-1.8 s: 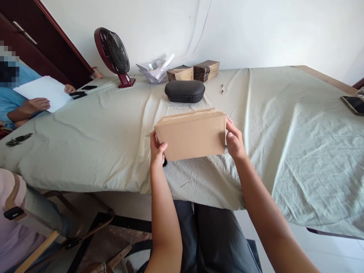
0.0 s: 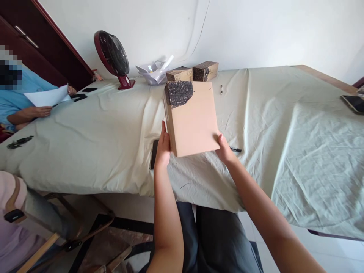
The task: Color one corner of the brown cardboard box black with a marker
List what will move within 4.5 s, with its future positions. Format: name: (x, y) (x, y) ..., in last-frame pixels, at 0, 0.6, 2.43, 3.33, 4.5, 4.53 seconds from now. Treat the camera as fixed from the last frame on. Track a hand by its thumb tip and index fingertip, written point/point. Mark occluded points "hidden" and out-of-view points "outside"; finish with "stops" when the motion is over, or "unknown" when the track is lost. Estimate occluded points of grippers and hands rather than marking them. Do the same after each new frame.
brown cardboard box with blackened corner: (192, 119) (191, 128) (198, 133) (184, 138) (187, 138) (188, 138)
black marker pen: (234, 149) (234, 149) (234, 149) (213, 141) (229, 141) (230, 138)
left hand: (167, 132)/(167, 123) (166, 133)/(176, 128) (180, 143)/(173, 118) (171, 140)/(160, 119) (173, 141)/(162, 120) (174, 142)/(163, 119)

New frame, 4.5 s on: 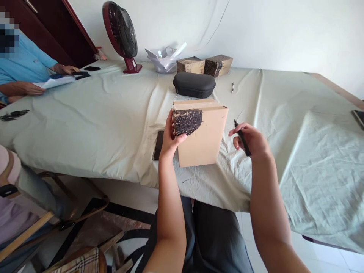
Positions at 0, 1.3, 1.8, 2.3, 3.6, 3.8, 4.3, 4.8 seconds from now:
brown cardboard box with blackened corner: (199, 133) (192, 127) (195, 129) (198, 128) (197, 130) (196, 131) (198, 132) (199, 134)
black marker pen: (242, 139) (258, 113) (271, 104) (283, 108) (274, 93) (275, 93) (269, 108) (263, 123)
left hand: (186, 135)/(174, 110) (214, 148)/(199, 109) (213, 150)/(199, 110) (209, 148)/(195, 109) (201, 148)/(174, 109) (199, 148)/(172, 109) (198, 146)/(171, 108) (192, 138)/(167, 107)
right hand: (239, 131)/(233, 131) (203, 122)/(211, 132) (214, 94)/(223, 120) (227, 91)/(229, 119) (241, 81)/(235, 111) (239, 85)/(240, 112) unknown

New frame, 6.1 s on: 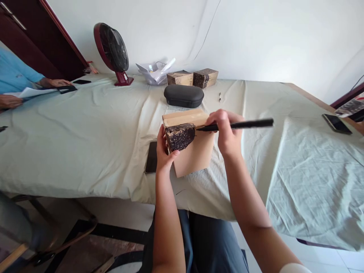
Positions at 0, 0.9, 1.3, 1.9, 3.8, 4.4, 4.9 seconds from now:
brown cardboard box with blackened corner: (188, 142) (182, 139) (184, 140) (184, 139) (195, 134) (198, 133) (200, 132)
black marker pen: (236, 125) (222, 157) (213, 153) (210, 147) (234, 164) stops
black smartphone: (151, 157) (151, 157) (151, 157) (151, 157) hidden (181, 141) (186, 139)
left hand: (177, 152)/(163, 126) (170, 152)/(159, 126) (172, 151)/(162, 125) (170, 147)/(164, 125) unknown
right hand: (224, 109)/(209, 129) (223, 157)/(220, 155) (211, 151)/(209, 148) (211, 145)/(209, 141) (201, 150)/(206, 130) (201, 150)/(204, 130) (201, 150)/(203, 132)

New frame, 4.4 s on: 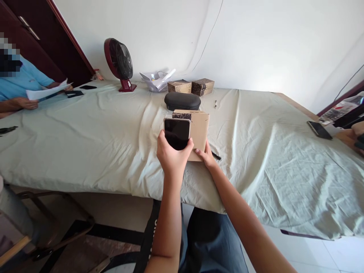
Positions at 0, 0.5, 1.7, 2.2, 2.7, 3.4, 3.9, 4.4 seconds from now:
brown cardboard box with blackened corner: (193, 135) (195, 134) (192, 135) (189, 136) (188, 134) (189, 130) (188, 133) (189, 129)
black smartphone: (177, 138) (182, 137) (145, 155) stops
left hand: (186, 139)/(167, 129) (192, 138)/(171, 128) (164, 138)/(168, 133) (169, 138)/(173, 136) (174, 146)/(174, 143) (168, 140)/(169, 135) (181, 153)/(164, 132) (180, 151)/(161, 127)

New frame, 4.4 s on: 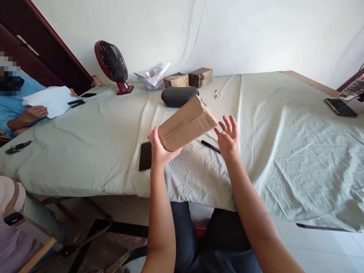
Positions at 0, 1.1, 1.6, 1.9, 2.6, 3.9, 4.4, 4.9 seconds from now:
brown cardboard box with blackened corner: (187, 124) (198, 132) (192, 121) (195, 127) (204, 128) (201, 129) (191, 135) (194, 137)
left hand: (180, 149)/(157, 126) (170, 140)/(180, 134) (168, 137)/(175, 134) unknown
right hand: (221, 131)/(227, 118) (216, 133)/(206, 134) (211, 139)/(214, 119) (214, 139)/(203, 127) (218, 137)/(206, 126) unknown

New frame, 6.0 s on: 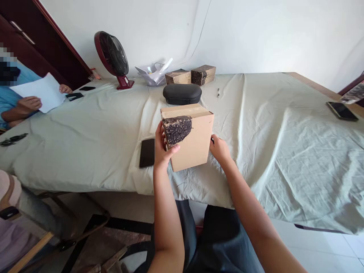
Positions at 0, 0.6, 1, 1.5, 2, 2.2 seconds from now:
brown cardboard box with blackened corner: (188, 137) (188, 137) (190, 136) (192, 132) (176, 130) (175, 129)
black marker pen: (213, 141) (237, 154) (266, 85) (235, 95) (223, 119) (218, 118)
left hand: (180, 146)/(162, 121) (179, 151)/(163, 123) (181, 152)/(166, 123) (189, 153)/(170, 121) (187, 149)/(172, 119) (188, 150)/(173, 119)
right hand: (211, 140)/(208, 139) (233, 141)/(225, 137) (237, 76)/(223, 84) (199, 109)/(201, 117) (188, 132)/(195, 133) (184, 131)/(193, 131)

